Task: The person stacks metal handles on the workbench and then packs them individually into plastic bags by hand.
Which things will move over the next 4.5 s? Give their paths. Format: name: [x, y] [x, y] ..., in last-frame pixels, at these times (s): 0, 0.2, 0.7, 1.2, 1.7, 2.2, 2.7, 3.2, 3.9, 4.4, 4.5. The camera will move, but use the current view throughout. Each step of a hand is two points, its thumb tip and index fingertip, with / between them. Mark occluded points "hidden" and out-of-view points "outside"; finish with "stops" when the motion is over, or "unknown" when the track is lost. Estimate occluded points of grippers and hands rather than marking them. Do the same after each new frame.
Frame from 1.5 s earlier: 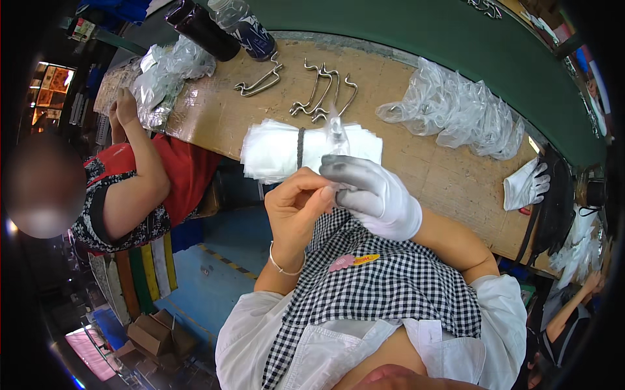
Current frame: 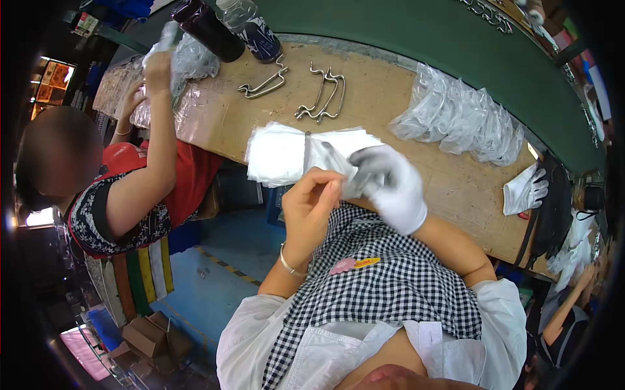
bent metal handle: [355, 179] [363, 116] hidden hidden hidden hidden hidden hidden hidden hidden hidden
bent metal handle: [343, 98] [343, 98] [344, 96] [362, 171] [396, 112] hidden hidden hidden hidden hidden hidden
bent metal handle: [331, 97] [331, 97] [331, 97] [331, 97] [331, 97] [349, 96] [359, 169] [385, 109] hidden hidden hidden
bent metal handle: [320, 94] [320, 94] [320, 94] [320, 94] [320, 94] [320, 94] [320, 94] [320, 94] [376, 167] [368, 166] [367, 169]
clear plastic bag: [337, 164] [364, 128] hidden hidden hidden hidden hidden hidden hidden hidden hidden
clear plastic bag: hidden hidden [337, 159] [337, 160] [395, 114] hidden hidden hidden hidden hidden hidden
clear plastic bag: hidden hidden hidden hidden hidden [336, 162] [341, 159] [383, 107] hidden hidden hidden
left hand: [333, 177]/[334, 172] [341, 176]/[340, 163] [333, 162]/[334, 161] [324, 167]/[324, 161] [337, 171]/[335, 156] [333, 163]/[334, 162] [331, 170]/[330, 164] [345, 168]/[343, 156] [333, 161]/[330, 159] [327, 160]/[328, 155] [326, 160]/[328, 153]
right hand: [371, 162]/[373, 154] [376, 156]/[372, 145] [340, 113]/[336, 110] [384, 142]/[381, 142] [403, 116]/[397, 111] [339, 118]/[337, 115] [384, 144]/[381, 143] [390, 113]/[383, 109] [401, 128]/[393, 127] [396, 138]/[390, 138] [399, 138]/[390, 138]

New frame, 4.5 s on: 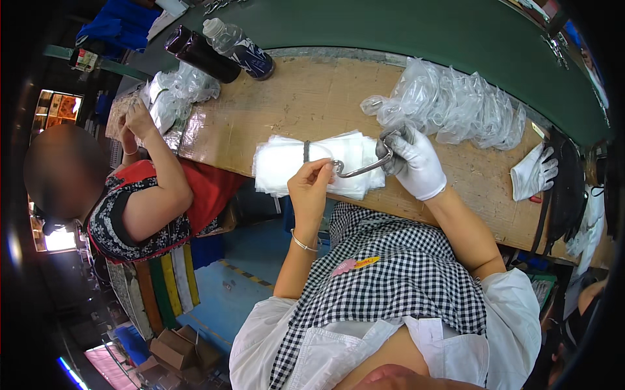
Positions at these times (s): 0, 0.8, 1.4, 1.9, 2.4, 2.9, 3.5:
pile of bagged metal handles: [452, 105] [452, 105] [471, 108] [467, 93] [513, 44] [522, 61] [522, 61]
left hand: [329, 166]/[330, 159] [321, 172]/[321, 169] [414, 123]/[412, 87] [437, 107]/[459, 86] [497, 74]/[494, 49] [367, 132]/[374, 134] [407, 139]/[400, 136]
right hand: [392, 136]/[385, 137] [378, 143]/[374, 143] [441, 135]/[436, 113] [479, 118]/[494, 94] [498, 66]/[498, 56] [392, 168]/[378, 147] [426, 173]/[411, 144]

